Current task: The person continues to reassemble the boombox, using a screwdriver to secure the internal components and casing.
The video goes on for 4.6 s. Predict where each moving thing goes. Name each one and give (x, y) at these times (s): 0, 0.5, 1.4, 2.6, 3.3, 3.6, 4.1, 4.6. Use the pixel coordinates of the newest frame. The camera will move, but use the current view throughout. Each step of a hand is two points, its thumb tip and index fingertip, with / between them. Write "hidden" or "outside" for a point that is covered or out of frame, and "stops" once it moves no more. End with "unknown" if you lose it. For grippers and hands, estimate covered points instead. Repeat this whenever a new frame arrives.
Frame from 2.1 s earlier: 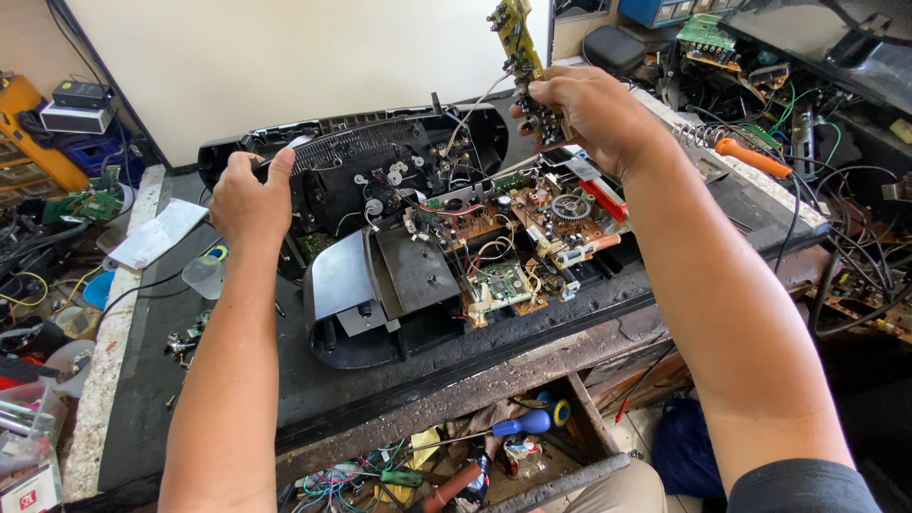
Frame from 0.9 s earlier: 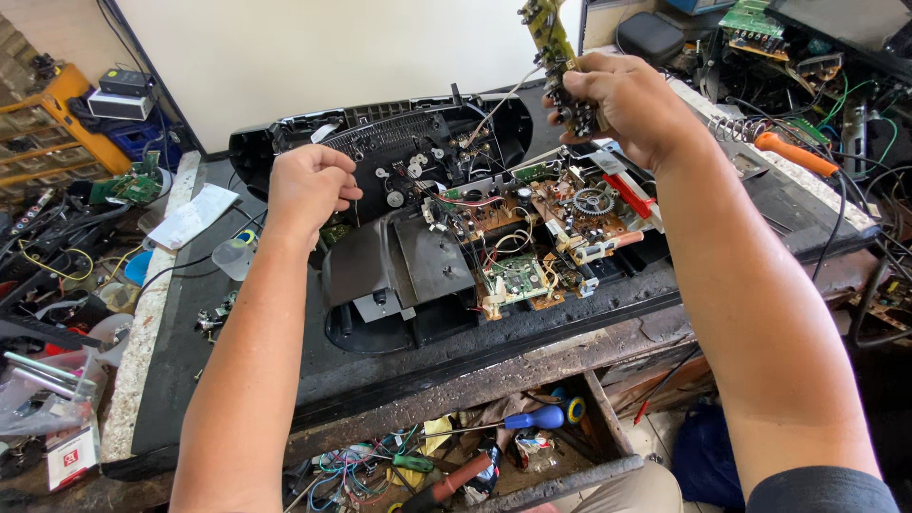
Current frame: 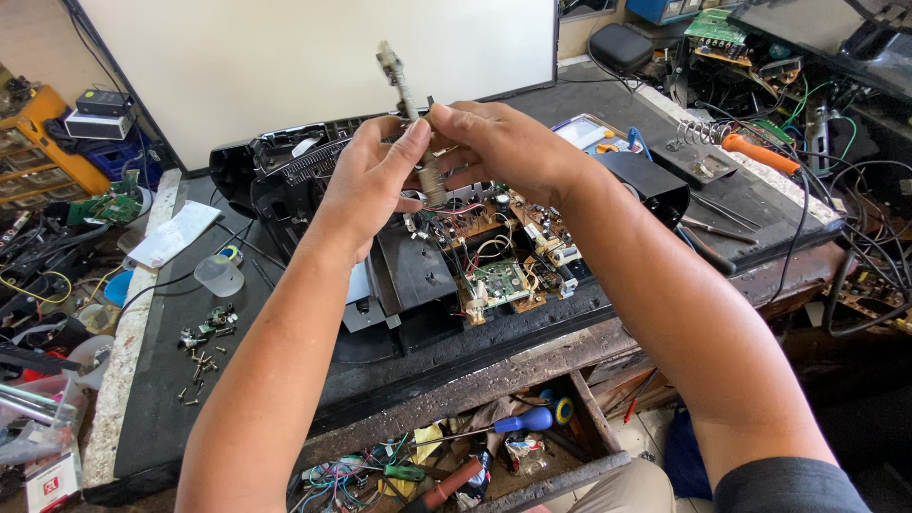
long circuit board, green and brown: (413, 125) (370, 136) (388, 215) (395, 233) (466, 244) (480, 229) (442, 174) (432, 187)
thin black wire: hidden hidden (457, 311) (476, 328) (612, 212) (631, 196) (604, 200) (578, 227)
left hand: (421, 128)/(421, 127) (371, 135)/(375, 119) (385, 207)/(361, 210) (390, 285)/(444, 250) (435, 280)/(442, 244) (467, 264)/(458, 227) (435, 194)/(409, 178) (432, 198)/(428, 192)
right hand: (439, 112)/(437, 143) (423, 247)/(412, 224) (517, 346)/(494, 339) (579, 380)/(556, 370) (686, 224)/(697, 201) (715, 210)/(736, 177) (691, 214)/(701, 190) (652, 260)/(652, 240)

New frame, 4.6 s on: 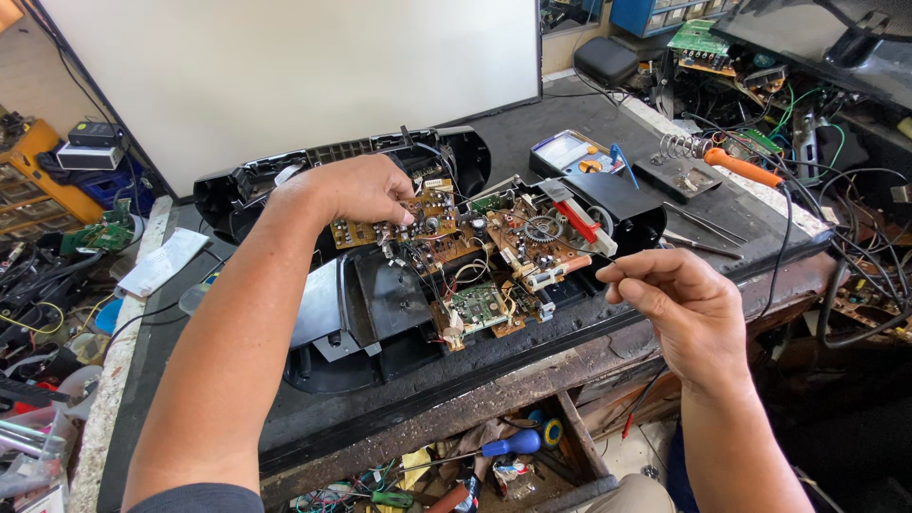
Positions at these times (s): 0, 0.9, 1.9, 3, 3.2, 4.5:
long circuit board, green and brown: (406, 214) (396, 233) (376, 213) (370, 214) (351, 210) (374, 210)
thin black wire: (549, 254) (514, 322) (456, 318) (334, 314) (338, 290) (351, 296)
left hand: (407, 224)/(405, 217) (396, 211)/(386, 227) (454, 353)/(439, 359) (302, 283)/(307, 292) (322, 250)/(327, 253) (352, 244)/(353, 244)
right hand: (623, 287)/(622, 267) (577, 362)/(575, 355) (497, 325)/(496, 320) (403, 246)/(418, 230) (407, 257)/(415, 249) (416, 286)/(407, 274)

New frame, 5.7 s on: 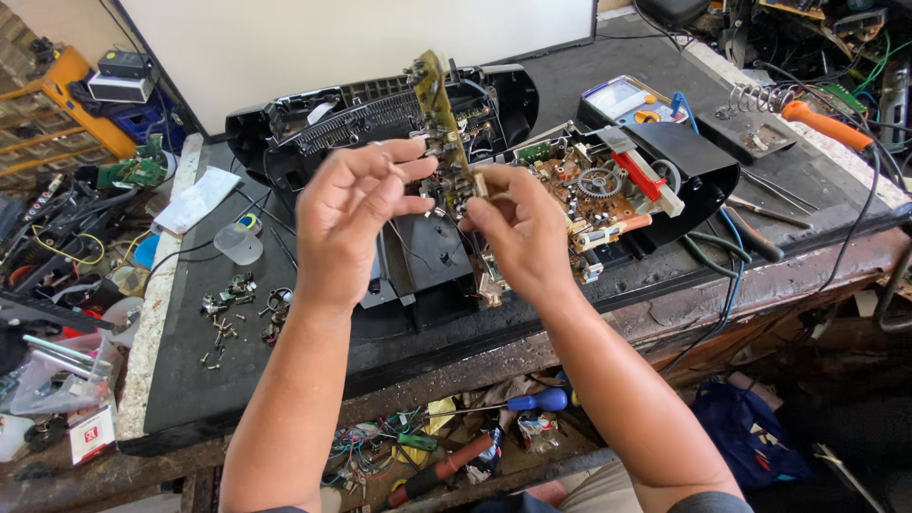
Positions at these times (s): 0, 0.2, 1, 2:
long circuit board, green and brown: (445, 135) (447, 152) (426, 194) (426, 194)
thin black wire: (406, 245) (362, 230) (417, 259) (377, 304)
left hand: (394, 180)/(395, 178) (323, 172)/(314, 168) (388, 264)/(385, 263) (354, 260)/(360, 262)
right hand: (471, 206)/(475, 175) (463, 204)/(474, 172) (537, 413)/(534, 400) (532, 456)/(515, 455)

